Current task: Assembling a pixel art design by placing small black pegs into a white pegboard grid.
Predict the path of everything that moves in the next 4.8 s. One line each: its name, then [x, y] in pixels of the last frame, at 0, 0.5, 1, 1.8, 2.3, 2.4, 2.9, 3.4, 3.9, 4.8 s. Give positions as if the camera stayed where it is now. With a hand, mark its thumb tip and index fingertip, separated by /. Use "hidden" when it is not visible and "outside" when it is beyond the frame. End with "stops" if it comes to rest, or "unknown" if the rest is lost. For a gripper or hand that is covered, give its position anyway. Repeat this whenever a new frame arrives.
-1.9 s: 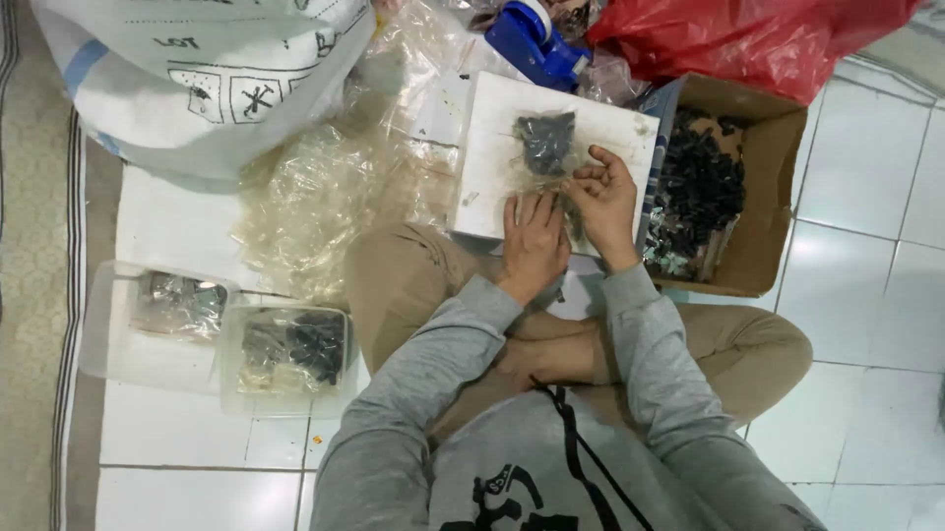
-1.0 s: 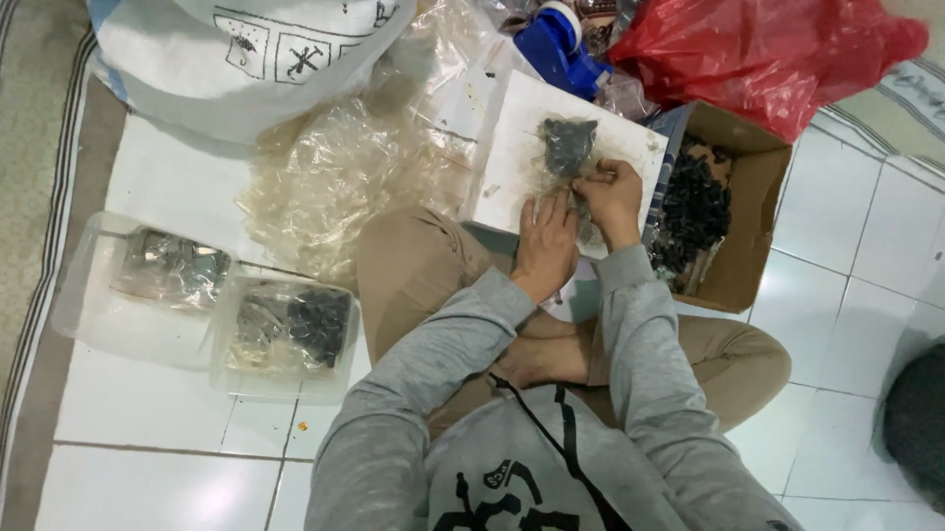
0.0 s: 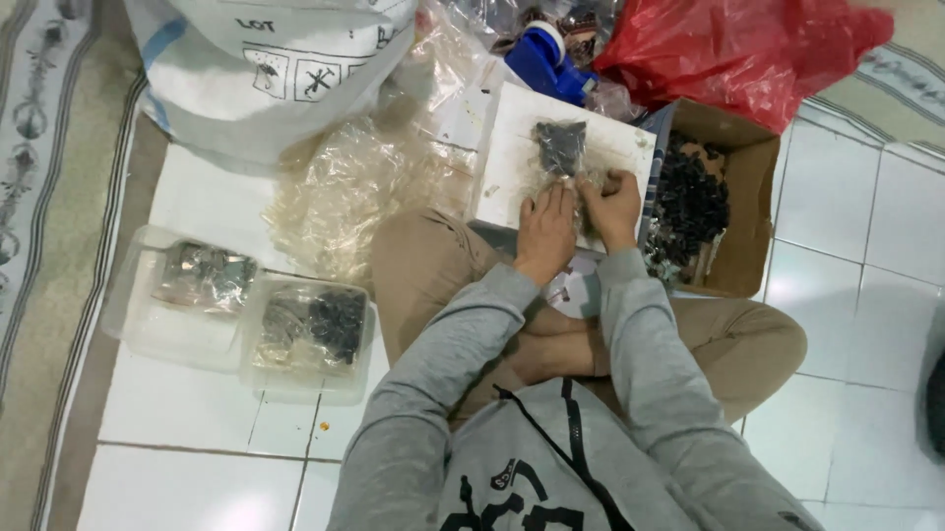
clear bag of black pegs: [560, 150] [563, 142] [587, 206] [573, 195] [569, 193] [572, 189] [558, 184] [364, 282] [274, 318] [296, 318]
left hand: [569, 226]/[569, 194] [586, 203]/[583, 194] [591, 181]/[582, 172] [569, 180]/[550, 174] [578, 218]/[577, 175] [576, 217]/[571, 173] [529, 197]/[526, 190] [321, 343]/[261, 327] [323, 361]/[279, 344] [552, 341]/[543, 302]
right hand: [581, 179]/[613, 174] [609, 204]/[627, 187] [660, 198]/[626, 197] [617, 193]/[620, 190] [572, 215]/[600, 177] [587, 209]/[610, 175] [578, 177]/[583, 175] [383, 257]/[382, 253] [301, 353]/[277, 323] [745, 240]/[753, 218]

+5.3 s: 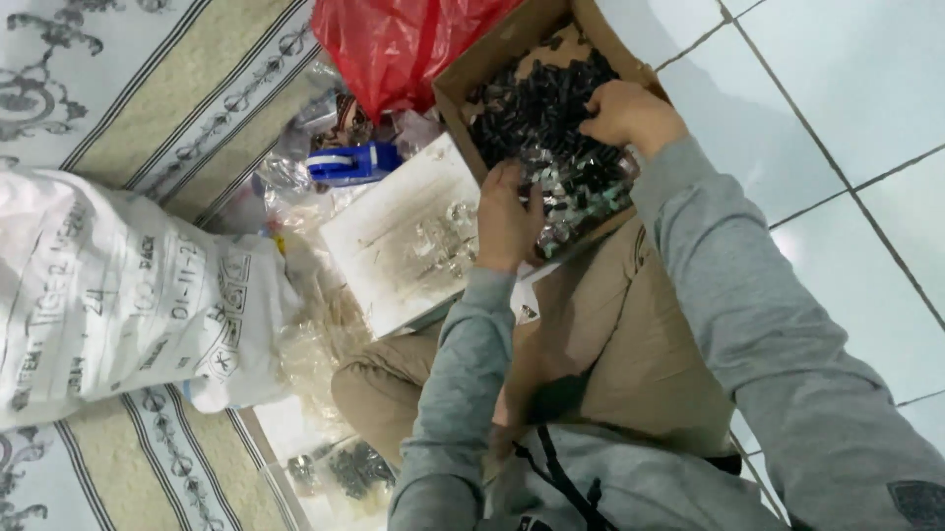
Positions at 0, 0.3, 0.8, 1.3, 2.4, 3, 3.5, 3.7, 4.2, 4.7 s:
small black peg with metal clip: hidden hidden hidden hidden [444, 210] [438, 211] [439, 209] [440, 212] [436, 207] [443, 153]
left hand: [534, 184]/[523, 164] [521, 102]/[517, 73] [540, 147]/[539, 128] [543, 139]/[542, 132] [425, 219]/[435, 212] [411, 232]/[409, 222] [411, 225]/[409, 214] [411, 226]/[410, 216] [407, 221]/[408, 210] [432, 207]/[406, 181]
right hand: [581, 125]/[589, 103] [568, 117]/[579, 104] [564, 105]/[576, 94] [554, 126]/[564, 116] [517, 143]/[516, 142] [425, 210]/[422, 209] [422, 212]/[421, 212] [421, 219]/[419, 219] [412, 215]/[410, 206] [418, 167]/[418, 162]

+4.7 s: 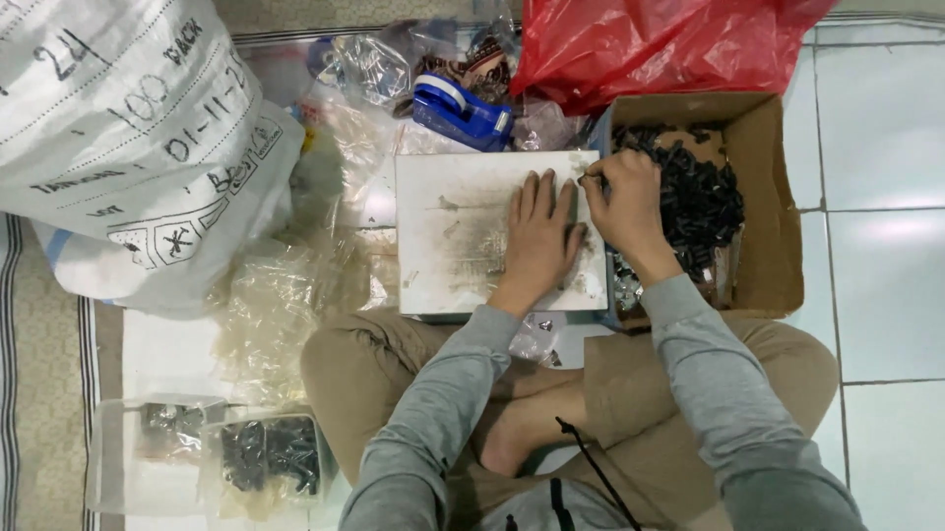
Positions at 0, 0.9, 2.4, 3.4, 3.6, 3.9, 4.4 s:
small black peg with metal clip: hidden hidden hidden [687, 211] [690, 215] [608, 225] [541, 214]
left hand: [580, 224]/[571, 184] [582, 223]/[573, 183] [686, 225]/[685, 205] [683, 212]/[685, 206] [688, 218]/[689, 210] [602, 226]/[604, 224] [532, 215]/[538, 209]
right hand: [588, 177]/[590, 173] [581, 175]/[588, 173] [668, 212]/[667, 225] [700, 209]/[695, 208] [700, 207]/[691, 208] [645, 221]/[634, 222] [565, 212]/[560, 210]

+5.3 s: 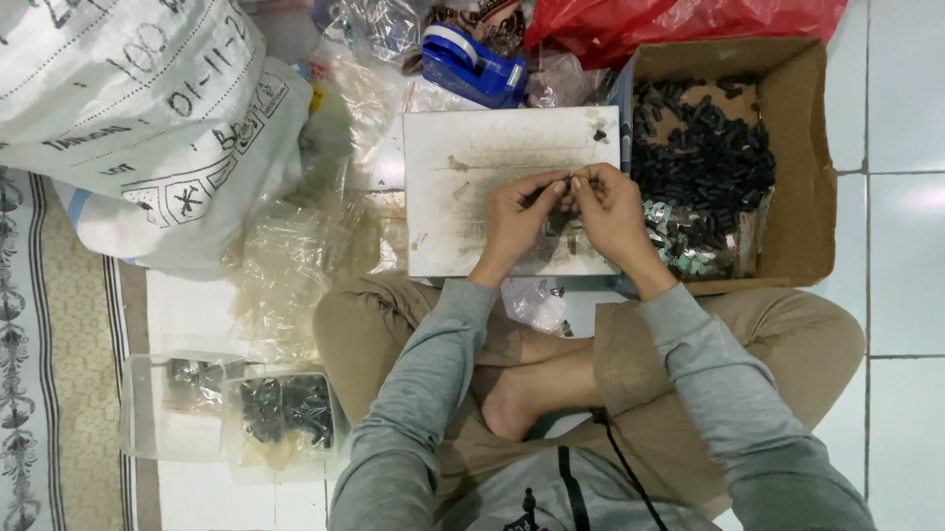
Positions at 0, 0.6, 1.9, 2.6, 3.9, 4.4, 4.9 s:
small black peg with metal clip: [569, 181] [564, 172] [589, 138] [584, 138] stops
left hand: [561, 181]/[565, 171] [549, 173]/[554, 163] [571, 193]/[570, 152] [579, 201]/[578, 164] [707, 175]/[702, 175] [700, 170]/[689, 177] [691, 176]/[691, 174]
right hand: [577, 179]/[571, 178] [577, 178]/[573, 162] [578, 141]/[586, 137] [597, 142]/[605, 135] [713, 181]/[709, 179] [737, 175]/[728, 175] [725, 166]/[717, 187]

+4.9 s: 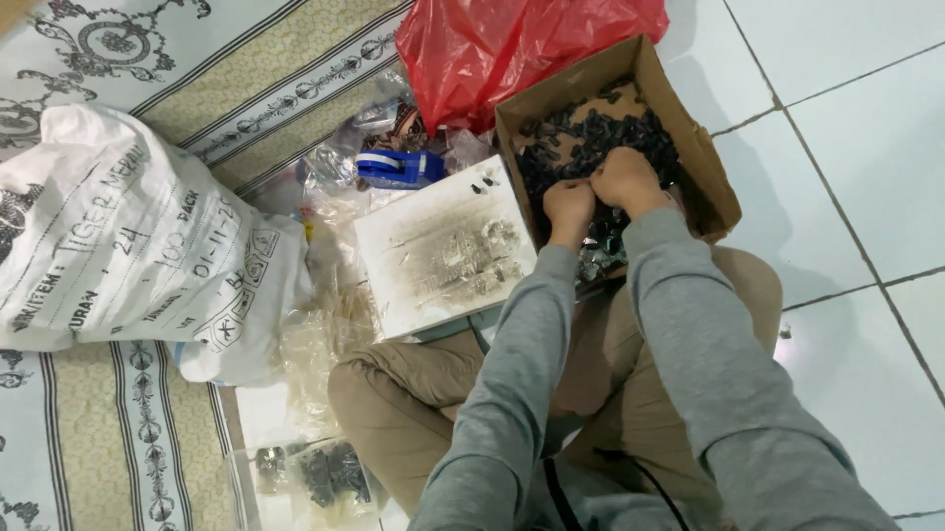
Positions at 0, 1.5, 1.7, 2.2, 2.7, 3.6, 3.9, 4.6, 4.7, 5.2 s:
small black peg with metal clip: hidden [468, 249] [468, 250] [472, 254] [469, 246] [467, 194] [464, 198] [452, 199] stops
left hand: [587, 186]/[592, 184] [448, 257]/[450, 248] [450, 257]/[450, 249] [452, 261]/[452, 252] [446, 253]/[445, 244] [445, 253]/[435, 219] [446, 255]/[438, 223] [441, 259]/[433, 224] [440, 264]/[433, 226] [462, 323]/[455, 290]
right hand: [605, 169]/[606, 188] [457, 247]/[455, 249] [458, 247]/[458, 249] [457, 255]/[459, 254] [459, 247]/[457, 249] [434, 202]/[443, 200] [431, 207]/[441, 202] [431, 214]/[437, 203] [437, 221]/[442, 213] [476, 281]/[474, 269]

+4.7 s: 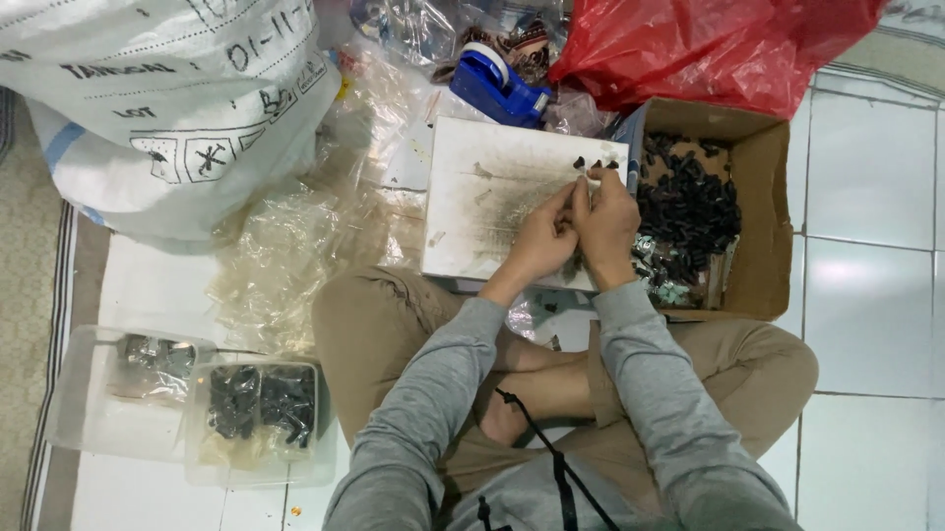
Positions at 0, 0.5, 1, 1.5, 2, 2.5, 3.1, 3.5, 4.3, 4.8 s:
small black peg: hidden hidden hidden hidden hidden hidden [652, 236] [675, 235] stops
left hand: [576, 230]/[579, 185] [590, 305]/[614, 270] [616, 406]/[621, 344] [664, 408]/[665, 347] [678, 296]/[688, 282] [664, 266]/[675, 254] [663, 248]/[671, 223] [677, 235]/[678, 233] [668, 238]/[676, 232] [670, 240]/[679, 232]
right hand: [582, 181]/[589, 175] [593, 263]/[594, 251] [598, 317]/[595, 307] [637, 300]/[623, 299] [705, 246]/[705, 229] [698, 223]/[698, 212] [654, 238]/[654, 233] [739, 223]/[736, 223] [673, 228]/[666, 220] [673, 228]/[663, 222]

